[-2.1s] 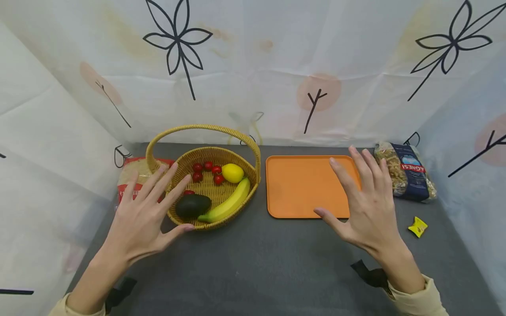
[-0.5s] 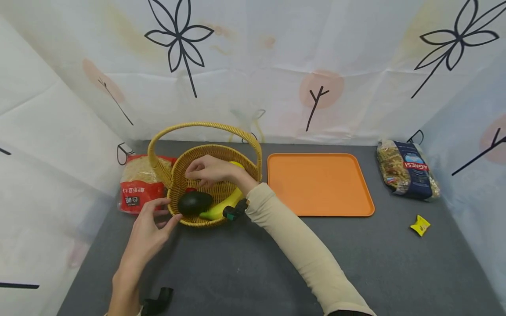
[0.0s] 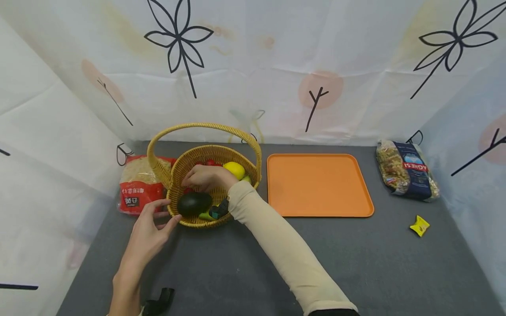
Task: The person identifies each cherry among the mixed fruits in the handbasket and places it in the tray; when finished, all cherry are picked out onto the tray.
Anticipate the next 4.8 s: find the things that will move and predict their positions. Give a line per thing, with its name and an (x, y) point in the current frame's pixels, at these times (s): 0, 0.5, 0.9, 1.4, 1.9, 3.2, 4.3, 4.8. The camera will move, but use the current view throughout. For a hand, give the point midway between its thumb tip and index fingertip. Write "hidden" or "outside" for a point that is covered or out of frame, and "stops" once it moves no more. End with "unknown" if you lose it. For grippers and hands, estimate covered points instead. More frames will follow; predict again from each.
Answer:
red cherry: (188, 190) (184, 180) (192, 179) (226, 181) (280, 165) (275, 164) stops
right hand: (180, 185) (180, 182) (187, 181) (223, 183) (276, 167) (273, 164) (236, 183) (200, 173)

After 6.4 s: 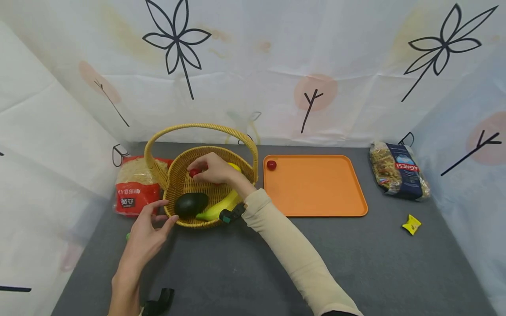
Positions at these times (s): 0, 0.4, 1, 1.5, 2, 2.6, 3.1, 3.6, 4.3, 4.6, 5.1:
red cherry: (194, 173) (201, 177) (260, 184) (294, 162) (295, 162) (290, 164) stops
right hand: (189, 175) (196, 180) (254, 191) (287, 167) (292, 162) (288, 164) (288, 164) (286, 160) (256, 178) (223, 184) (193, 170)

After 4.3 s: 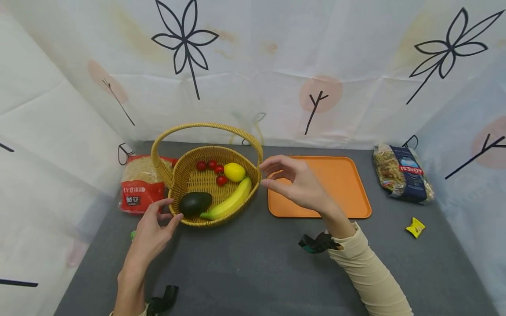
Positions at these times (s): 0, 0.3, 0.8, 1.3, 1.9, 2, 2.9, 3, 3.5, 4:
red cherry: (202, 166) (202, 166) (202, 166) (199, 169) (196, 173) (196, 172) (218, 176) (230, 177) (291, 163) (310, 160)
right hand: (261, 178) (229, 183) (199, 170) (194, 163) (191, 174) (191, 173) (212, 181) (225, 183) (286, 167) (307, 160)

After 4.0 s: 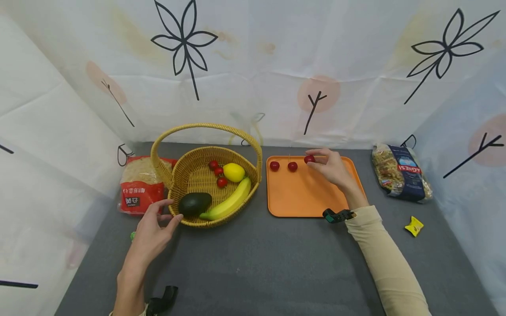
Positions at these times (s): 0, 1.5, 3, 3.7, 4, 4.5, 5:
red cherry: (222, 183) (222, 183) (222, 183) (213, 186) (212, 190) (214, 194) (223, 186)
right hand: (306, 160) (306, 161) (209, 176) (208, 189) (208, 193) (208, 194) (219, 188)

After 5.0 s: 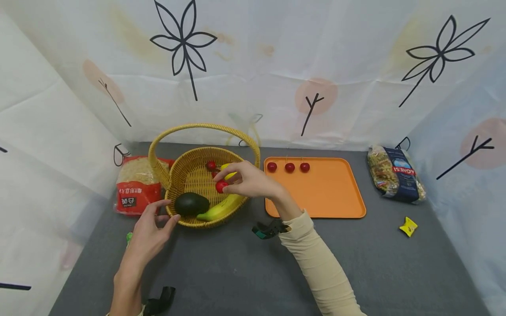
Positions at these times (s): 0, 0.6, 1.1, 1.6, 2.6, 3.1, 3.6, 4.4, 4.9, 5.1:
red cherry: (221, 186) (279, 177) (286, 183) (277, 187) stops
red cherry: (211, 165) (211, 165) (211, 165) (211, 165) (211, 165) (211, 165) hidden hidden (202, 166) (201, 168)
right hand: (217, 188) (274, 181) (280, 185) (273, 189) (275, 183) (257, 188) (209, 176) (197, 168) stops

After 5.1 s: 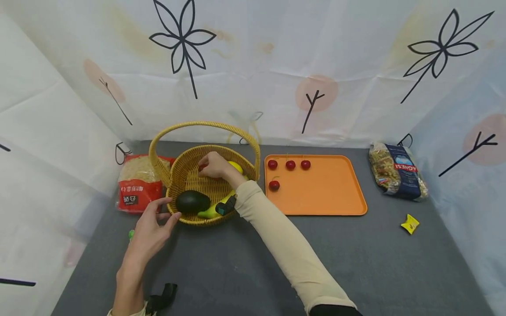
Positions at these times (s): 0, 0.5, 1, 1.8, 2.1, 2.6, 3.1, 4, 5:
red cherry: (202, 166) (202, 164) (222, 175) (290, 184) stops
red cherry: (217, 177) (217, 177) (217, 177) (217, 177) (217, 177) (217, 177) (217, 177) (217, 177) (209, 192)
right hand: (195, 169) (194, 166) (218, 180) (287, 184) (289, 184) (289, 182) (288, 180) (221, 180) (204, 189)

